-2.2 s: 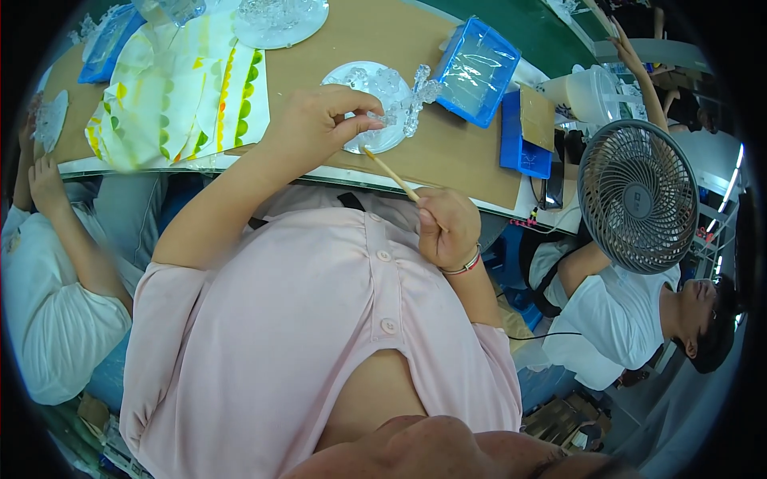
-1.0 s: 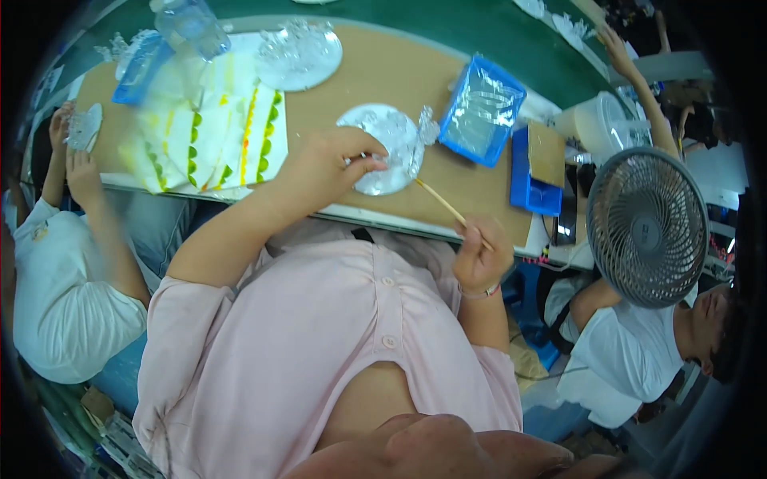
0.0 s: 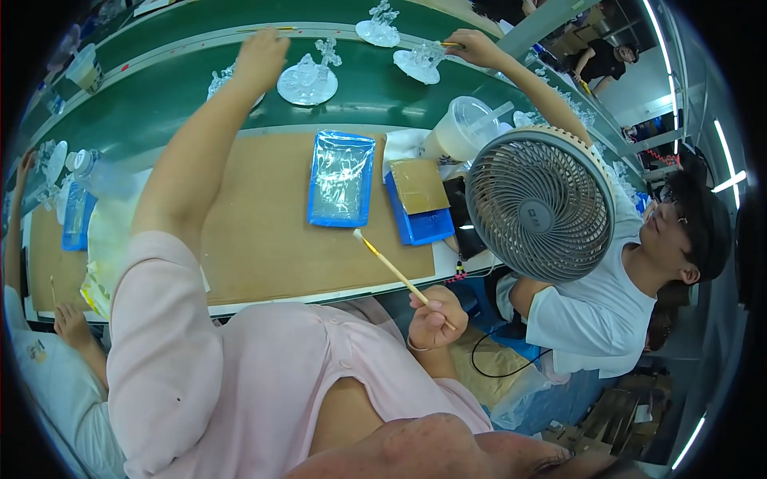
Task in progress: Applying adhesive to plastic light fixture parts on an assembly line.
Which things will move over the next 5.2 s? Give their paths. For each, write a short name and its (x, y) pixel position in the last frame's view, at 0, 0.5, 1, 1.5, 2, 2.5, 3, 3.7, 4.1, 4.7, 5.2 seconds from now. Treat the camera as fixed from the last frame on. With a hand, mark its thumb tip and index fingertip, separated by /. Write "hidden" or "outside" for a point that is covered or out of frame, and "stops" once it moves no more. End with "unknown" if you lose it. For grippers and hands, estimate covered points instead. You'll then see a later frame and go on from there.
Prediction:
wooden glue brush: (397, 272) (396, 269) (417, 257) (382, 221) (354, 200) (369, 206) (300, 247) (287, 266) (357, 234) (412, 217) (368, 206)
round light fixture with clear plastic ornament: (225, 87) (248, 70) (252, 266) (252, 249) (260, 248) stops
left hand: (281, 54)/(274, 50) (247, 50)/(242, 43) (194, 283)/(202, 253) (226, 236)/(227, 209) (232, 236)/(227, 213) (231, 233)/(222, 209) (231, 234)/(227, 221) (235, 233)/(231, 223) (178, 212)/(181, 200) (155, 79)/(146, 69) (207, 171)/(209, 151)
right hand: (428, 319)/(432, 301) (430, 321)/(434, 302) (446, 311)/(454, 288) (410, 217)/(411, 217) (369, 178)/(372, 187) (414, 179)/(405, 189) (313, 250)/(323, 245) (300, 264)/(306, 263) (419, 228)/(411, 227) (482, 229)/(457, 222) (412, 195)/(404, 199)

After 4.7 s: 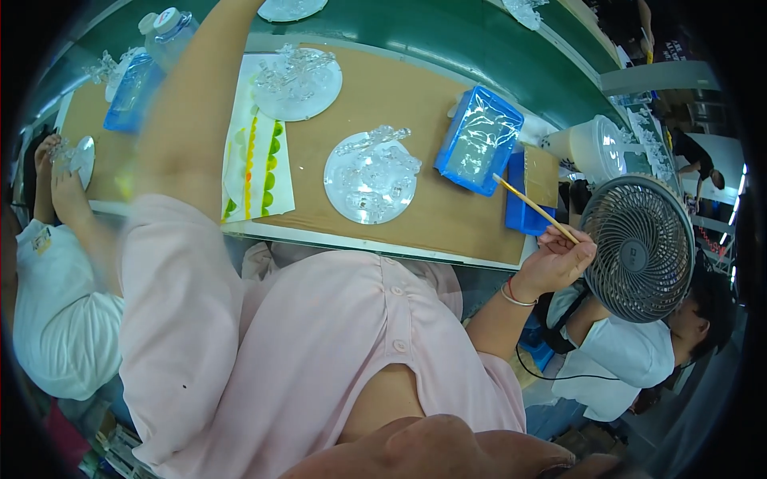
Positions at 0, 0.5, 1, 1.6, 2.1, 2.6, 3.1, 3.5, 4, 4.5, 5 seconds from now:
wooden glue brush: (536, 208) (503, 181) (496, 173) (500, 177) (477, 208) (430, 207) (408, 208) (397, 200) (372, 211) (387, 171) (404, 171)
round light fixture with clear plastic ornament: (372, 176) (372, 176) (372, 176) (381, 177) (379, 180) (382, 180) stops
left hand: outside (393, 69)/(397, 48) (338, 160)/(343, 131) (359, 147)/(366, 133) (358, 149)/(367, 133) (367, 148)/(371, 135) (369, 151)/(373, 137) (370, 152)/(375, 137) stops
right hand: (595, 250)/(572, 232) (553, 192)/(537, 190) (548, 171)/(528, 174) (556, 180)/(536, 181) (550, 215)/(526, 213) (461, 219)/(461, 214) (435, 229)/(435, 221) (423, 212)/(423, 208) (360, 259)/(372, 245) (395, 177)/(402, 175) (417, 170)/(425, 172)

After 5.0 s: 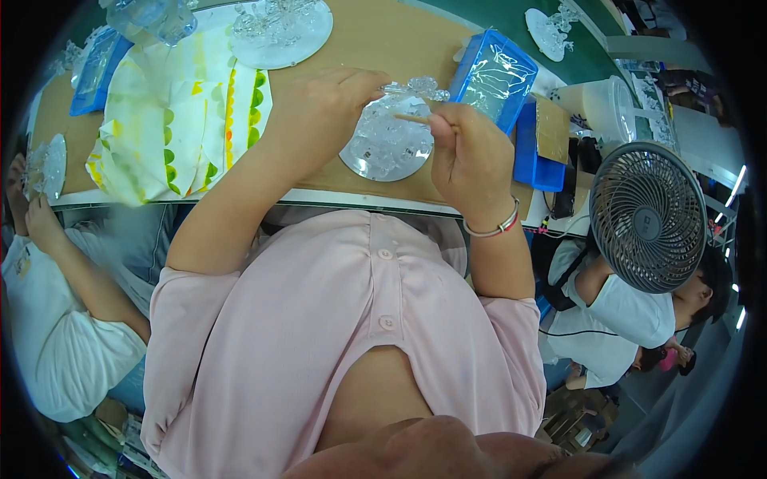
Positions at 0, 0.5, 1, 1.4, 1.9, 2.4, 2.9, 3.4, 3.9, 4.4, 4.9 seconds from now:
wooden glue brush: (413, 119) (424, 149) (445, 158) (476, 151) (465, 163) (462, 177) (466, 173) (437, 183) (442, 190) stops
left hand: (370, 95)/(382, 84) (373, 97)/(385, 84) (370, 97)/(381, 82) (368, 93)/(382, 80) (369, 96)/(375, 78) (365, 97)/(364, 79) (370, 92)/(370, 80) (368, 91)/(367, 80) (363, 93)/(359, 79) (340, 117)/(408, 56) (335, 151)/(381, 82)
right hand: (428, 117)/(437, 120) (443, 181)/(446, 175) (483, 172)/(477, 168) (512, 148)/(499, 146) (493, 188)/(486, 180) (496, 193)/(489, 185) (493, 194)/(486, 186) (465, 210)/(462, 206) (475, 212)/(471, 204) (476, 208)/(472, 200) (475, 211)/(468, 205)

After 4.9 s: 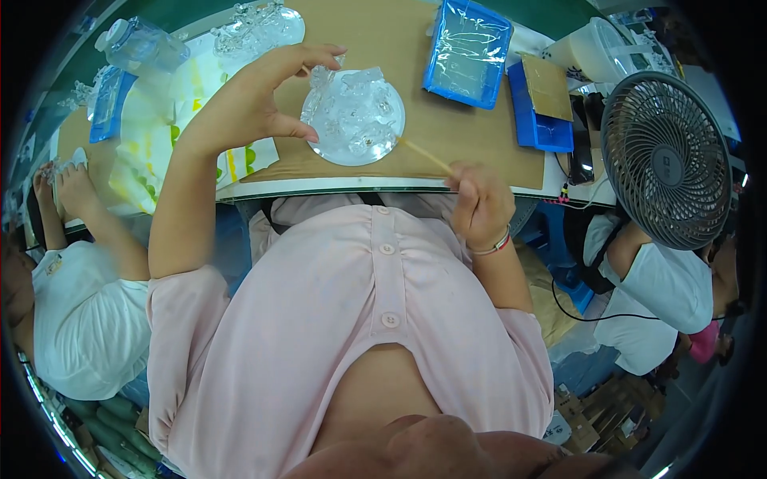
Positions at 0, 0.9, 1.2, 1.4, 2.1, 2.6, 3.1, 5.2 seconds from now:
wooden glue brush: (429, 157) (442, 142) (421, 162) (408, 160) (473, 151) (490, 93) (495, 102) (413, 150)
round light fixture with clear plastic ornament: (354, 115) (363, 105) (364, 107) (364, 107) (352, 106) (349, 96) (350, 96) (358, 107)
left hand: (313, 136)/(338, 65) (351, 141)/(345, 72) (354, 143)/(342, 75) (355, 141)/(342, 76) (361, 136)/(329, 74) (358, 136)/(321, 64) (356, 135)/(326, 66) (353, 125)/(330, 107)
right hand: (465, 175)/(459, 170) (473, 158)/(469, 156) (456, 182)/(454, 177) (437, 187)/(435, 181) (522, 207)/(512, 185) (543, 96)/(524, 92) (565, 125)/(545, 115) (456, 156)/(453, 155)

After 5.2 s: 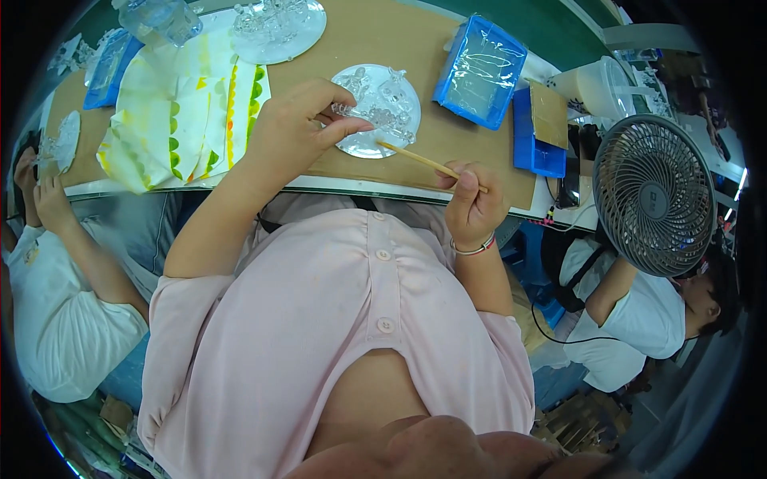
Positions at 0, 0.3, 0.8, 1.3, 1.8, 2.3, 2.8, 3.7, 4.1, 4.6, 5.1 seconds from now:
wooden glue brush: (423, 160) (429, 167) (438, 171) (455, 136) (455, 160) (435, 178) (448, 162) (443, 168) (454, 175) (436, 191) (479, 159)
round light fixture with clear plastic ornament: (375, 110) (381, 113) (392, 112) (412, 110) (404, 111) (390, 119) (388, 126) (408, 126) (415, 130) (416, 129) (431, 133)
left hand: (368, 127)/(347, 106) (369, 137)/(352, 111) (352, 131)/(360, 82) (341, 127)/(346, 69) (355, 132)/(364, 77) (348, 122)/(360, 96) (356, 133)/(364, 120) (394, 148)/(395, 135) (404, 150)/(403, 138) (404, 152)/(401, 139) (392, 154)/(395, 138)
right hand: (465, 171)/(460, 170) (470, 174)/(465, 175) (488, 186)/(480, 182) (488, 149)/(480, 143) (484, 175)/(479, 170) (470, 193)/(466, 190) (501, 157)/(484, 164) (479, 192)/(477, 188) (499, 189)/(494, 186) (475, 206)/(470, 204) (513, 169)/(506, 167)

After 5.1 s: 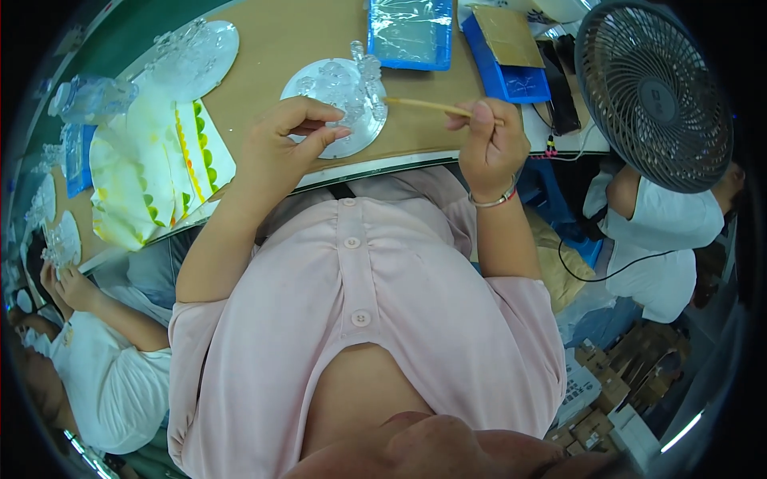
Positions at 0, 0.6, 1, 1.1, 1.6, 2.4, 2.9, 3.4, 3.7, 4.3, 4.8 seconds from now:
wooden glue brush: (434, 107) (404, 129) (386, 162) (367, 163) (469, 183) (523, 125) (485, 66) (441, 36) (440, 33) (446, 38) (448, 50)
round light fixture with clear plastic ornament: (338, 103) (340, 99) (338, 103) (331, 105) (295, 63) outside stops
round light fixture with clear plastic ornament: (195, 59) (195, 59) (195, 59) (195, 59) (195, 59) (195, 59) (200, 57) (266, 77) (268, 74) (282, 89) (282, 98)
left hand: (339, 134)/(336, 117) (341, 130)/(335, 115) (345, 129)/(342, 113) (344, 129)/(340, 113) (313, 49)/(303, 38) outside (182, 49)/(184, 29) (278, 71)/(271, 42) (259, 75)/(275, 40) (246, 66)/(238, 54) (242, 88)/(236, 75)
right hand: (475, 105)/(470, 105) (440, 138)/(436, 142) (423, 176)/(423, 172) (406, 180)/(407, 176) (564, 237)/(544, 198) (571, 191)/(571, 168) (521, 72)/(524, 71) (466, 15)/(470, 27) (468, 19)/(467, 25) (489, 15)/(481, 25) (500, 23)/(488, 33)

